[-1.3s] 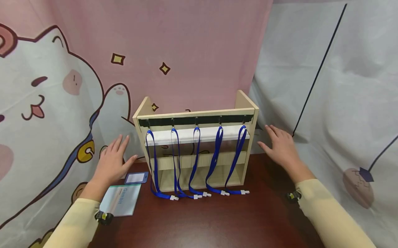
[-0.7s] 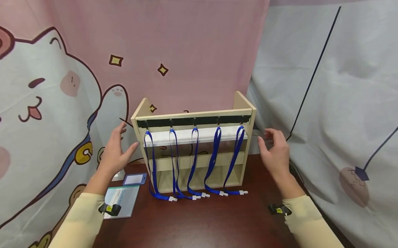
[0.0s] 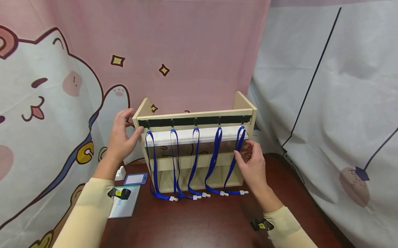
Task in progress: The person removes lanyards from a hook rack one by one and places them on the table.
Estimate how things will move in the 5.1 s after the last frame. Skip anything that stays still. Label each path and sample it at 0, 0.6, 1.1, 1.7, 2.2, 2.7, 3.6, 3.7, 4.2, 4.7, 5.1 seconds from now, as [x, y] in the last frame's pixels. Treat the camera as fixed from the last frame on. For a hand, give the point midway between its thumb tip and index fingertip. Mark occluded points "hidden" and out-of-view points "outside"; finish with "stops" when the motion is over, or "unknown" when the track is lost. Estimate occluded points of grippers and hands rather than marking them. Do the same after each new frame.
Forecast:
blue lanyard with white clip: [234, 158] [234, 157] [235, 157] [239, 156] [244, 159] [253, 159] [259, 139] [258, 138] [258, 134] [261, 139] [262, 151]
right hand: [245, 148] [241, 152] [243, 151] [247, 145] [253, 137] [264, 130] [270, 114] [268, 113] [268, 111] [269, 120] [271, 131]

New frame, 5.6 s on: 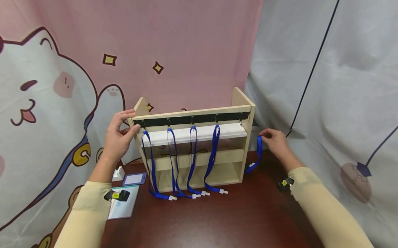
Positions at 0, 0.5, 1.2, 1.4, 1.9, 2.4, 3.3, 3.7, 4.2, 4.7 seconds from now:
blue lanyard with white clip: [258, 155] [254, 164] [252, 169] [252, 170] [253, 171] stops
right hand: [265, 136] [261, 147] [258, 161] [259, 164] [261, 166] [261, 162] [247, 154] [231, 156] [220, 153] [215, 153]

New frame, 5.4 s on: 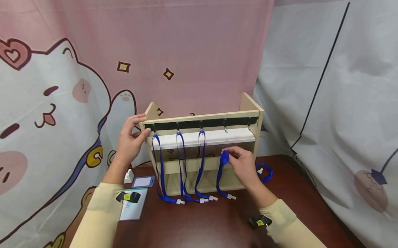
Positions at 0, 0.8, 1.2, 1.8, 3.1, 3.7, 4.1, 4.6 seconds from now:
blue lanyard with white clip: [222, 169] [243, 162] [260, 158] [285, 153] [281, 162] [280, 170] [282, 176] [282, 182]
right hand: [227, 152] [250, 138] [269, 131] [298, 125] [291, 143] [297, 152] [300, 159] [296, 169]

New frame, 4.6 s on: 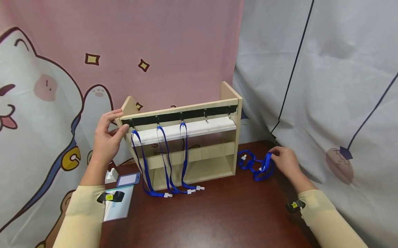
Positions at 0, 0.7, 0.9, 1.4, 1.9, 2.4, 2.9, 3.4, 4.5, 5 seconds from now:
blue lanyard with white clip: [263, 167] [260, 170] [258, 172] [259, 175] [256, 177] stops
blue lanyard with white clip: [185, 158] [185, 158] [185, 158] [185, 158] [185, 158] [185, 158] [185, 158] [185, 158] [185, 154] [190, 150]
right hand: [276, 154] [268, 162] [267, 163] [265, 163] [257, 154] [224, 155] [190, 159] [189, 159] [191, 156] [197, 149]

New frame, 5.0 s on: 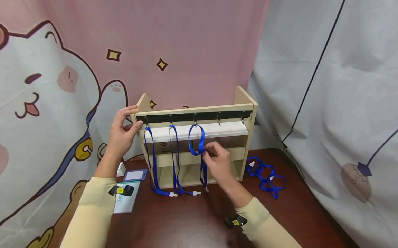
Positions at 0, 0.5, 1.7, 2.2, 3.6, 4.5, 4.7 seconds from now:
blue lanyard with white clip: [201, 152] [209, 148] [240, 160] [248, 169] [251, 187] [251, 194] [250, 195]
right hand: [208, 151] [218, 141] [248, 138] [254, 149] [251, 168] [249, 185] [249, 187]

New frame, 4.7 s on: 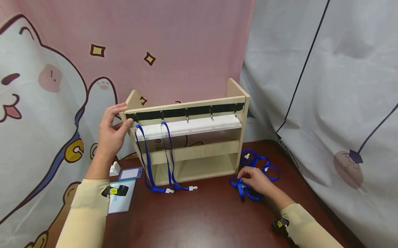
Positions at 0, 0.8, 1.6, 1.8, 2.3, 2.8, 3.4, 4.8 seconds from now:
blue lanyard with white clip: [170, 158] [170, 158] [170, 158] [170, 158] [170, 158] [170, 158] [171, 155] [177, 147]
right hand: [244, 180] [244, 180] [229, 169] [214, 161] [180, 160] [173, 158] [175, 157] [182, 146]

